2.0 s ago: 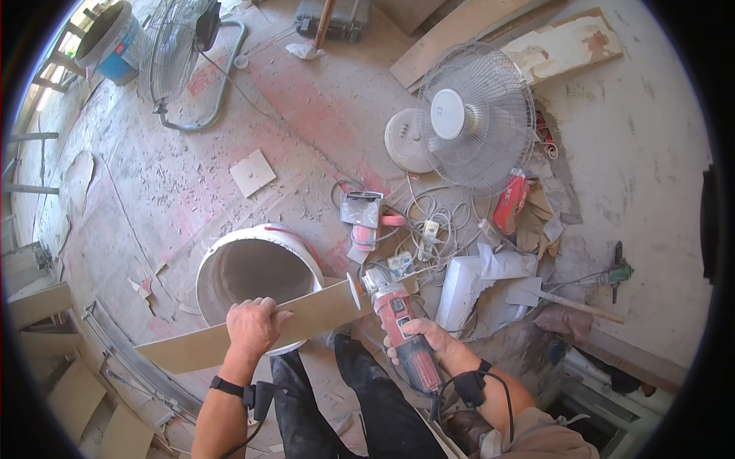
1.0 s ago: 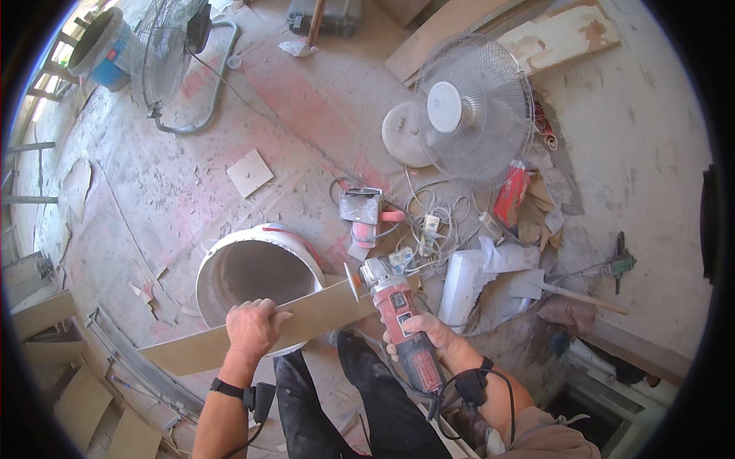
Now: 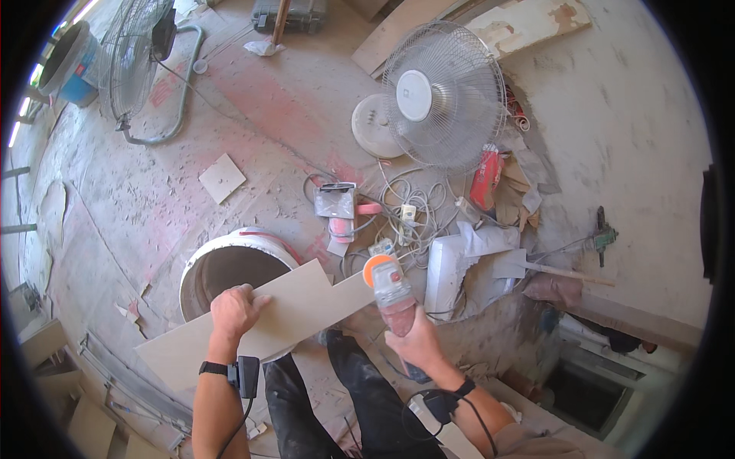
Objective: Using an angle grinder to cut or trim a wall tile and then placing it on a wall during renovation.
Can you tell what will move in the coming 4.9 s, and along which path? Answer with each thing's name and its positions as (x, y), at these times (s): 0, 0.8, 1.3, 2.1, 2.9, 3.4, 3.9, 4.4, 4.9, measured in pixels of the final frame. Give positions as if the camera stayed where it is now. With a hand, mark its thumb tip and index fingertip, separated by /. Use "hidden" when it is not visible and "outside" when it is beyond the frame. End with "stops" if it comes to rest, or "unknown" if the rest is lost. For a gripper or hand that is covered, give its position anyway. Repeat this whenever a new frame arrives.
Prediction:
red angle grinder with orange disc: (399, 312) (396, 316) (395, 316) (403, 310) (395, 315) (393, 324) (337, 338) (320, 318) (325, 323)
right hand: (390, 329)/(411, 308) (387, 328)/(410, 310) (384, 329)/(406, 311) (383, 325)/(407, 309) (382, 329)/(404, 311) (375, 335)/(393, 315) (320, 348)/(335, 327) (300, 327)/(321, 310) (308, 335)/(331, 320)

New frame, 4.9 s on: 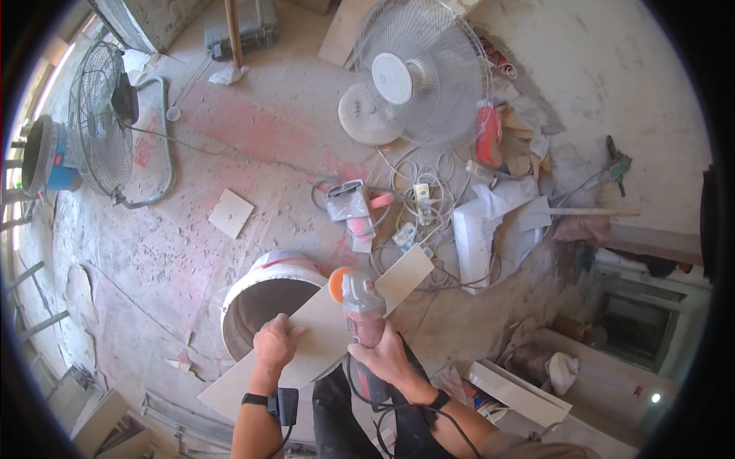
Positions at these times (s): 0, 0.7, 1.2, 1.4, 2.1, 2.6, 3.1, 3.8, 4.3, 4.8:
red angle grinder with orange disc: (366, 327) (373, 335) (421, 329) (426, 333) (419, 311) (415, 308) (415, 310) (403, 311) (395, 314) (391, 321)
left hand: (302, 327)/(287, 326) (300, 327)/(284, 325) (301, 328)/(283, 316) (304, 338)/(273, 312) (308, 344)/(274, 314) stops
right hand: (352, 344)/(371, 322) (361, 348)/(375, 325) (413, 345)/(408, 327) (427, 340)/(415, 332) (423, 313)/(410, 311) (416, 312)/(407, 308) (417, 314)/(405, 308) (402, 317)/(396, 311) (393, 322)/(389, 316) (386, 333)/(385, 325)

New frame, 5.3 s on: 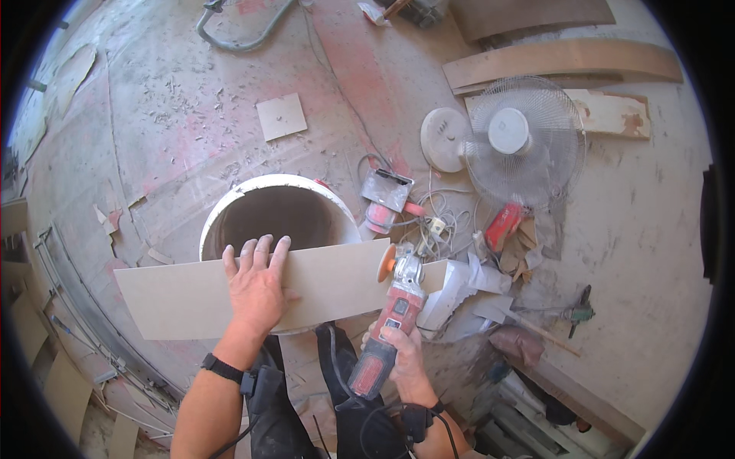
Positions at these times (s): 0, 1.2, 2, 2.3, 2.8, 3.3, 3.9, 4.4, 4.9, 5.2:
long notched beige tile: (289, 290) (295, 283) (308, 328) (314, 331) (319, 336) stops
red angle grinder with orange disc: (395, 318) (453, 339) (447, 334) (437, 329) (446, 326) (429, 330) stops
left hand: (291, 291)/(282, 236) (277, 283)/(264, 253) (285, 339)/(286, 334) (290, 348)/(292, 342) (295, 355)/(297, 348) stops
right hand: (387, 326)/(382, 317) (444, 354)/(451, 337) (444, 352)/(457, 331) (431, 348)/(444, 326) (443, 342)/(453, 323) (430, 347)/(440, 322) stops

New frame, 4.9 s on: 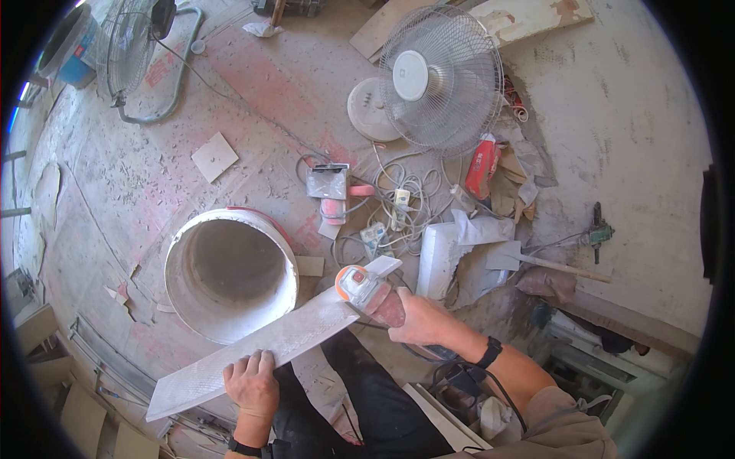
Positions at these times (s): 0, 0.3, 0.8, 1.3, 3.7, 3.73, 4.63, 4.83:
red angle grinder with orange disc: (389, 309) (388, 309) (386, 306) (388, 305) (413, 293) (413, 294) (431, 280) (425, 286)
right hand: (393, 327)/(404, 298) (392, 326)/(402, 298) (392, 324)/(402, 297) (394, 322)/(403, 295) (414, 310)/(426, 288) (414, 312)/(425, 289) (424, 295)/(439, 275) (423, 299)/(437, 278)

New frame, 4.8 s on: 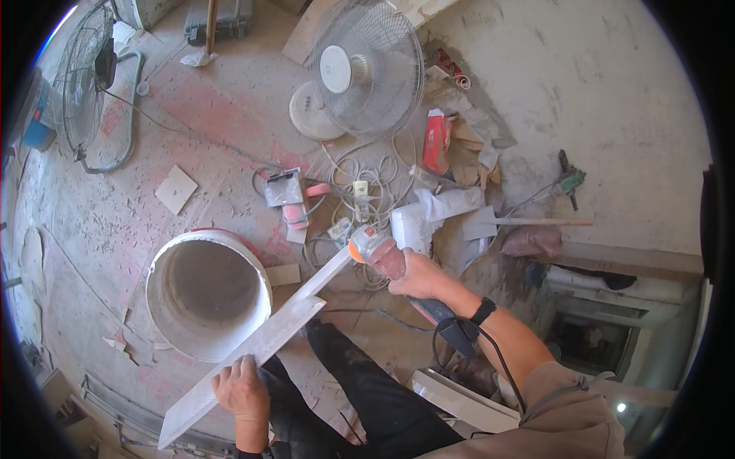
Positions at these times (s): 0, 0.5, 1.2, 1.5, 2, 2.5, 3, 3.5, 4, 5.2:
long notched beige tile: (266, 341) (269, 341) (270, 341) (273, 341) (256, 338) (251, 337) (234, 338) (213, 344) (215, 346) (219, 347)
red angle grinder with orange disc: (395, 266) (396, 262) (394, 264) (400, 256) (449, 274) (429, 298) (435, 296) (390, 297) (344, 294) (329, 314)
left hand: (250, 362)/(250, 359) (252, 364)/(252, 358) (254, 365)/(254, 359) (255, 367)/(255, 362) (232, 369)/(229, 364) (226, 372)/(221, 368) (209, 363)/(211, 354) (192, 357)/(195, 349) stops
right hand: (395, 279)/(406, 256) (397, 278)/(408, 254) (395, 280)/(406, 256) (402, 272)/(413, 249) (451, 300)/(440, 267) (445, 312)/(410, 297) (461, 315)/(430, 303) (408, 309)/(382, 307) (348, 306)/(339, 305) (329, 329)/(315, 319)

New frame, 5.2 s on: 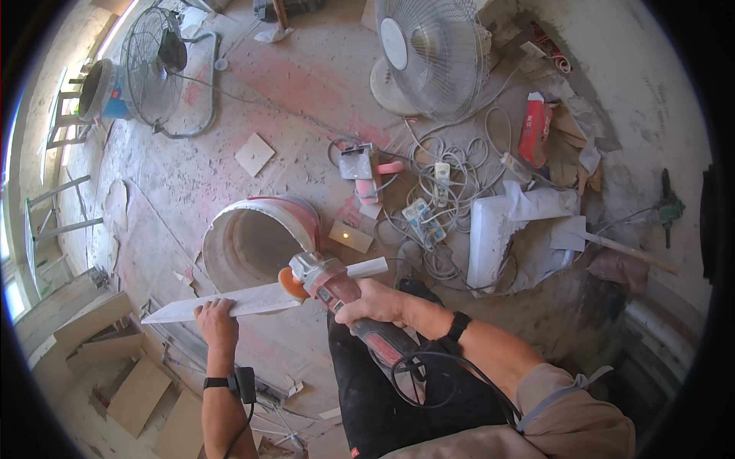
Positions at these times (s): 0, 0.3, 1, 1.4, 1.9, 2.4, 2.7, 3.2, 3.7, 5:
red angle grinder with orange disc: (347, 301) (348, 299) (349, 298) (345, 301) (349, 302) (353, 299) (355, 301) (359, 301) stops
right hand: (338, 316)/(335, 302) (341, 316)/(337, 300) (343, 315)/(339, 300) (344, 320)/(337, 302) (347, 323)/(339, 303) (350, 321)/(344, 299) (355, 323)/(346, 299) (356, 323)/(350, 297) (355, 321)/(350, 296) (363, 323)/(356, 301)

